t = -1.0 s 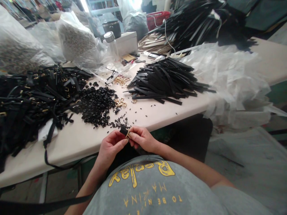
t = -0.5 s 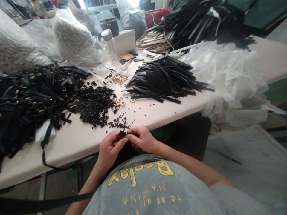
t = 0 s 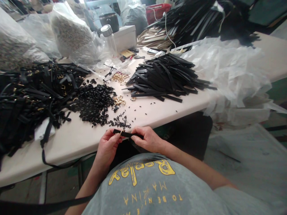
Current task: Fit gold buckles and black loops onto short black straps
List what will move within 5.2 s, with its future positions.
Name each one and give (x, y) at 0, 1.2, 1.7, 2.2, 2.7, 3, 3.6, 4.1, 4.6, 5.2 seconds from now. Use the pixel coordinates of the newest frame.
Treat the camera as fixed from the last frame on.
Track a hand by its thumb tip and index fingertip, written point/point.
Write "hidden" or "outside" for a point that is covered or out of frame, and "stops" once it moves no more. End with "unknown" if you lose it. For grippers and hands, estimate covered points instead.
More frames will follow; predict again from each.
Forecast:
gold buckle: (122, 133) (129, 140) (128, 141) (127, 135) (129, 139) (129, 136) (128, 143) (128, 140) (129, 134) (127, 134)
left hand: (120, 133)/(118, 132) (128, 142)/(125, 142) (125, 141)/(124, 142) (125, 138)/(125, 138) (127, 141)/(125, 141) (127, 139)/(126, 139) (126, 141)/(125, 142) (125, 138)/(124, 140) (124, 135)/(124, 135) (128, 136)/(126, 134)
right hand: (133, 138)/(132, 140) (132, 142)/(132, 144) (129, 143)/(129, 145) (129, 138)/(130, 141) (131, 142)/(130, 143) (131, 140)/(131, 142) (129, 143)/(130, 145) (129, 142)/(129, 145) (131, 133)/(134, 136) (131, 131)/(135, 133)

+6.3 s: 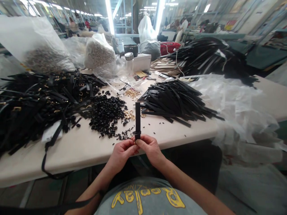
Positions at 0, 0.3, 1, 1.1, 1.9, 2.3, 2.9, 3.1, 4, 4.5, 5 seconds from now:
short black strap: (138, 122) (137, 121) (136, 122) (135, 122) (132, 129) (132, 133) (135, 139) (135, 141) (130, 141) (133, 141) (135, 145)
small black loop: hidden hidden (115, 122) (116, 125) (132, 140) (134, 144) (136, 146) (137, 151) (136, 153) (136, 153) (138, 157)
left hand: (138, 145)/(138, 148) (113, 124)/(112, 125) (115, 123)/(114, 120) (118, 126)/(116, 123) (131, 138)/(129, 136) (133, 144)/(131, 140) (135, 149)/(134, 146) (135, 152)/(134, 149) (135, 154)/(134, 151) (133, 157)/(133, 153) (135, 160)/(136, 157)
right hand: (137, 140)/(134, 141) (142, 133)/(139, 138) (139, 136)/(139, 139) (138, 137)/(138, 140) (136, 144)/(139, 148) (137, 146)/(142, 151) (138, 149)/(143, 155) (137, 153)/(142, 158) (139, 154)/(140, 158) (138, 155)/(140, 161) (138, 160)/(138, 164)

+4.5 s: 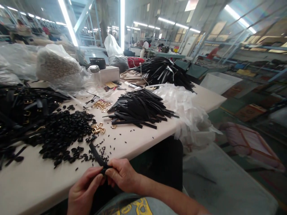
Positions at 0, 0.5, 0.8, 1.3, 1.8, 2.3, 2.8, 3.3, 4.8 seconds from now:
short black strap: (99, 158) (101, 162) (98, 160) (97, 163) (88, 177) (76, 197) (78, 189) (92, 175) (82, 173)
small black loop: (103, 171) (104, 176) (105, 177) (107, 176) (101, 181) (94, 192) (98, 184) (104, 173) (96, 175)
left hand: (100, 176)/(101, 172) (101, 180)/(102, 176) (101, 180)/(103, 177) (103, 180)/(105, 175) (99, 187)/(100, 175) (98, 198)/(98, 185) (97, 184)/(103, 173) (102, 178)/(101, 174) (97, 179)/(99, 168)
right hand: (103, 173)/(107, 179) (105, 179)/(105, 184) (106, 179)/(104, 184) (107, 183)/(102, 185) (105, 183)/(107, 188) (105, 191)/(106, 197) (105, 182)/(108, 190) (108, 175)/(111, 183) (101, 176)/(101, 185)

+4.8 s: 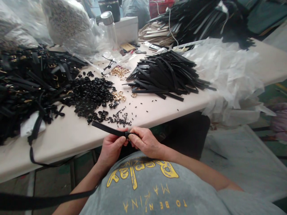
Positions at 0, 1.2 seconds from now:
left hand: (125, 137)/(125, 129) outside
right hand: (129, 135)/(129, 142) (140, 111)/(138, 111)

